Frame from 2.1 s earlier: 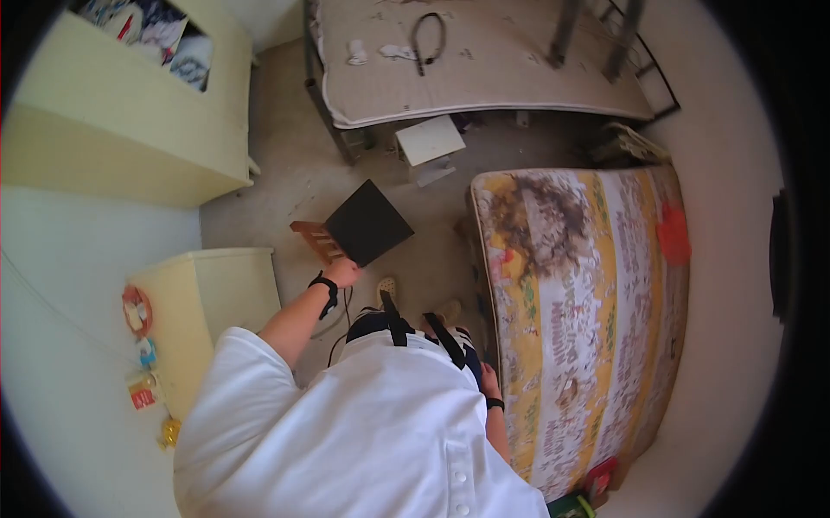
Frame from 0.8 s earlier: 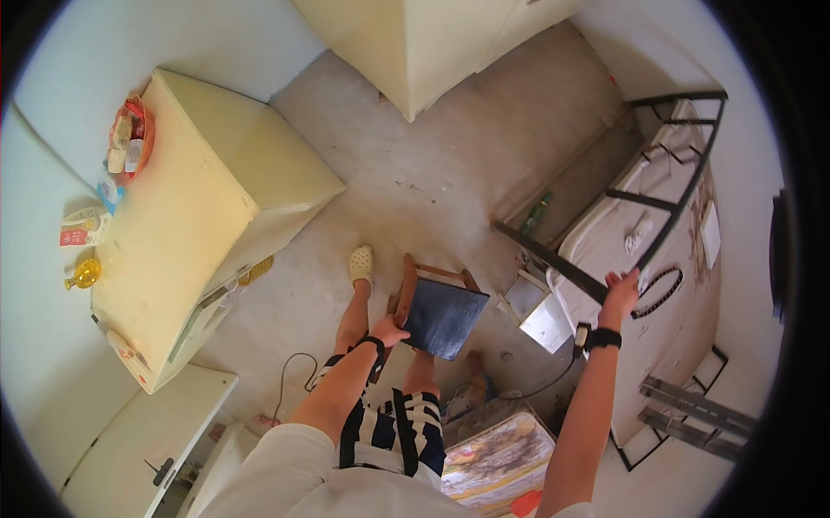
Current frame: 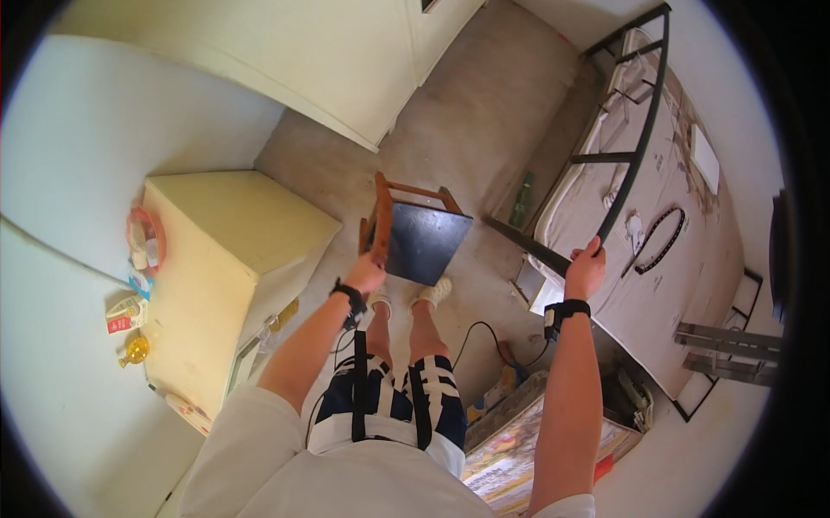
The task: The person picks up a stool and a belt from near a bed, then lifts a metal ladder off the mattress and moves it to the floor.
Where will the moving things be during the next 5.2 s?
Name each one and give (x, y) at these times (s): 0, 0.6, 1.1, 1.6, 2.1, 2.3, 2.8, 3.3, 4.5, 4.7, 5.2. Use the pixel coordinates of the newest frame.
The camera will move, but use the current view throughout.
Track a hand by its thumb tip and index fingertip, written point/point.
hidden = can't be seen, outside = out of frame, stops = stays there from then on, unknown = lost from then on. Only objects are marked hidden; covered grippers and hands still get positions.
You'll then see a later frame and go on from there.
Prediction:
small wooden chair with black seat: (415, 237) (356, 199) (271, 171) (285, 179) (277, 159) stops
left hand: (379, 266)/(382, 264) (310, 187)/(309, 187) (257, 151)/(255, 146) (233, 149)/(230, 150) (410, 257)/(406, 253) (450, 272)/(443, 271) (501, 237)/(493, 234) (511, 199)/(505, 201) (469, 260)/(470, 253) (482, 280)/(484, 273) (532, 334)/(530, 329)
right hand: (597, 236)/(585, 249) (595, 238)/(582, 250) (601, 248)/(590, 258) (593, 250)/(581, 259) (580, 240)/(572, 251) (572, 231)/(565, 244) (583, 228)/(576, 235) (579, 246)/(574, 249) (320, 285)/(317, 277) (328, 307)/(326, 298) (329, 327)/(323, 320)

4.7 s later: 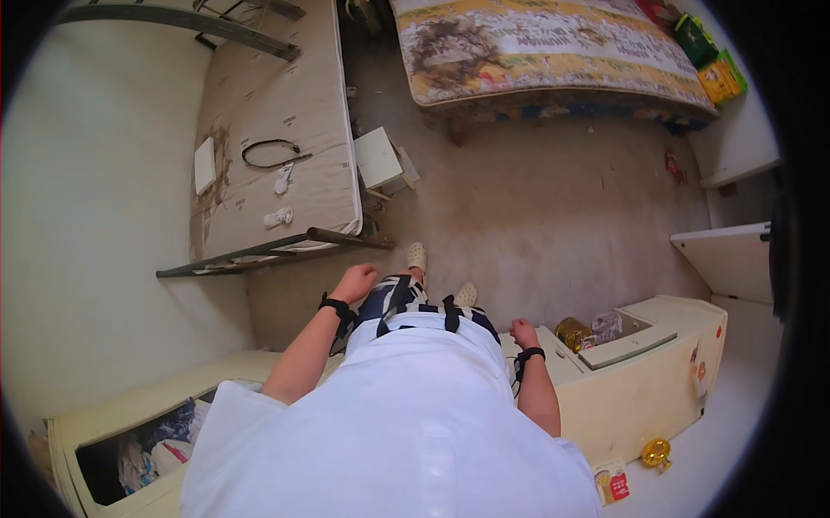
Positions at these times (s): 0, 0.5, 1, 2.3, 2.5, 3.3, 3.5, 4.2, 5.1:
black belt with metal eyelets: (272, 154) (272, 154) (272, 154) (343, 154) (363, 150) (355, 190) (328, 186) (384, 153) (279, 172)
white sock: (283, 179) (283, 179) (283, 179) (283, 179) (283, 179) (283, 179) (276, 172) (205, 190) (205, 190)
left hand: (374, 273)/(375, 270) (378, 201)/(381, 200) (358, 174)/(361, 174) (335, 127)/(336, 124) (353, 136)/(353, 134) (365, 173)/(355, 177) (340, 171)/(331, 180) (286, 257)/(282, 278) (286, 242)/(286, 252)
right hand: (512, 321)/(510, 325) (528, 309)/(527, 316) (520, 207)/(522, 214) (335, 109)/(343, 118) (330, 131)/(338, 138) (340, 181)/(340, 186) (298, 181)/(303, 184) (361, 153)/(364, 154) (266, 153)/(272, 155)

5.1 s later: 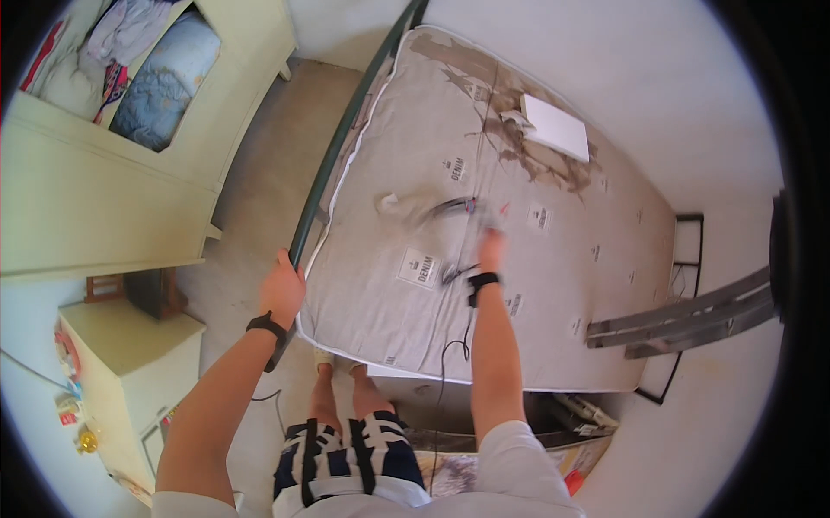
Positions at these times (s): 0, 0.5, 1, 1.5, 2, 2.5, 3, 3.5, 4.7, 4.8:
black belt with metal eyelets: (467, 214) (360, 313) (492, 302) (478, 203) (472, 202) (474, 221) (463, 231) (446, 361) (457, 321) (455, 326)
white sock: (390, 205) (497, 89) (497, 89) (497, 89) (497, 89) (497, 89) (497, 89) (497, 89) hidden hidden
small pink and white wrapper: (461, 210) (461, 210) (461, 210) (461, 210) (461, 210) (461, 210) (463, 229) (436, 327) stops
left hand: (307, 264)/(294, 254) (295, 276)/(271, 249) (304, 273)/(289, 254) (287, 272)/(272, 255) (286, 272)/(273, 259) (284, 269)/(272, 257) (285, 269)/(271, 254) (290, 269)/(278, 256) stops
right hand: (484, 252)/(478, 252) (390, 311)/(395, 312) (492, 314)/(495, 323) (493, 216)/(495, 221) (489, 222)/(490, 224) (476, 236)/(476, 240) (470, 247)/(469, 250) (448, 379)/(448, 380) (463, 359)/(463, 353) (464, 354)/(464, 349)

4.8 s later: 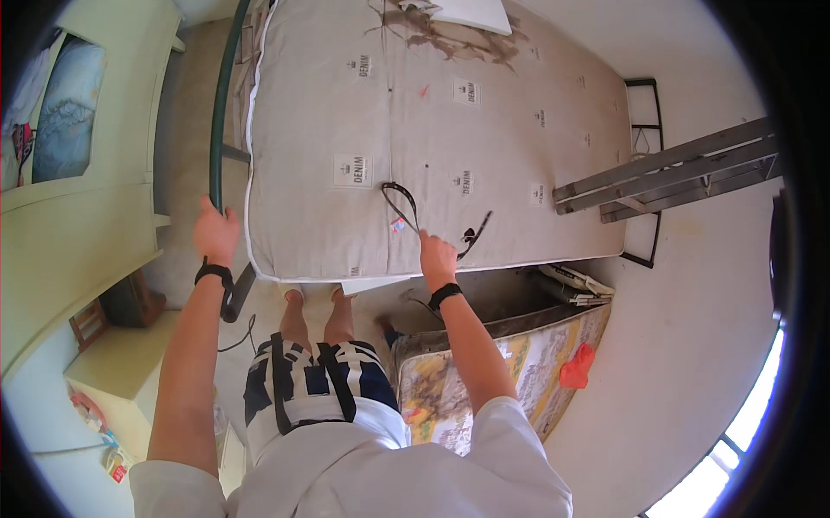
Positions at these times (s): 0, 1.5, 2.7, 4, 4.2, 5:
black belt with metal eyelets: (410, 216) (403, 227) (448, 188) (471, 242) (436, 249) (444, 348)
left hand: (228, 208)/(209, 199) (221, 209)/(204, 203) (215, 208)/(194, 199) (210, 210)/(190, 202) (212, 208)/(192, 199) (226, 201)/(208, 197)
right hand: (428, 243)/(426, 238) (423, 249)/(423, 246) (468, 215)/(469, 212) (481, 260)/(482, 265) (455, 266)/(457, 270) (444, 352)/(444, 355)

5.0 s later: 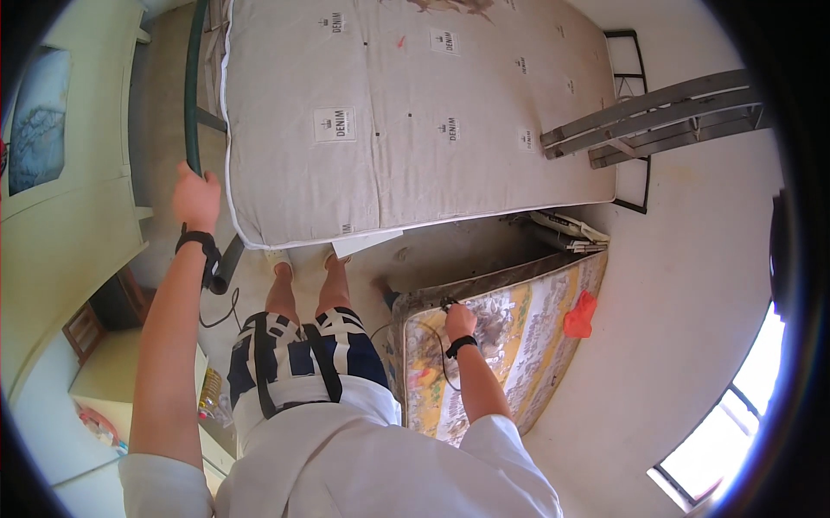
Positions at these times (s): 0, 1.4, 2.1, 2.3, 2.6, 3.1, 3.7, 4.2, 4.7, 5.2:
black belt with metal eyelets: (449, 306) (461, 68) (454, 243) (477, 234) (419, 295) (326, 338) (423, 309) (672, 328) (324, 378) (366, 261)
left hand: (207, 172)/(189, 171) (193, 184)/(172, 181) (196, 174)/(177, 169) (196, 167)/(175, 159) (273, 217)/(273, 188) (342, 363)/(346, 350) (417, 298)/(421, 291) (276, 378)/(271, 371) (307, 411)/(308, 406) (318, 405)/(317, 402)
right hand: (450, 310)/(450, 313) (474, 100)/(479, 108) (461, 262)/(462, 272) (503, 255)/(492, 255) (422, 327)/(418, 327) (353, 390)/(354, 364) (431, 350)/(413, 356) (653, 316)/(659, 322) (326, 357)/(312, 348) (422, 286)/(411, 270)

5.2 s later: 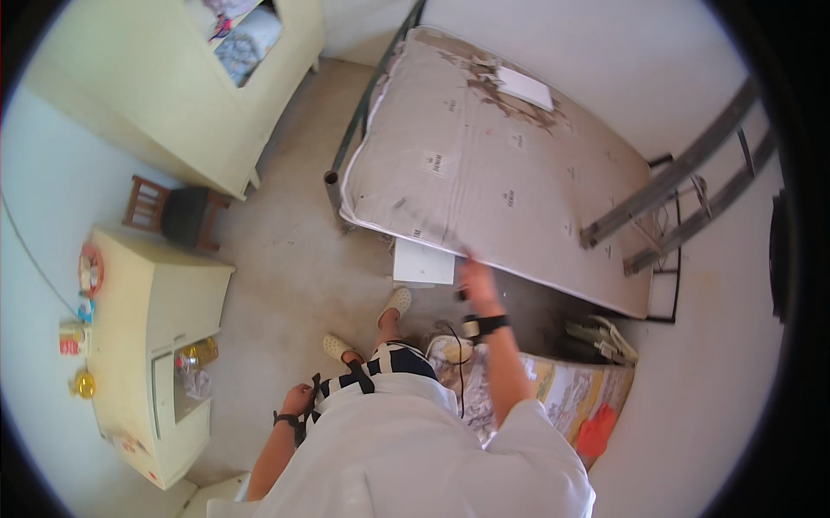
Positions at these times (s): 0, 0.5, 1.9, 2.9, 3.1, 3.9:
black belt with metal eyelets: (434, 231) (658, 312) (346, 356) (268, 378) (253, 382) (565, 322)
left hand: (310, 388)/(309, 389) (294, 362)/(297, 364) (345, 340)/(353, 346) (326, 385)/(338, 387) (319, 398)/(331, 399) (428, 302)/(428, 298)
right hand: (469, 267)/(464, 255) (622, 269)/(643, 289) (369, 320)/(360, 312) (300, 396)/(299, 396) (291, 376)/(285, 376) (558, 320)/(563, 314)

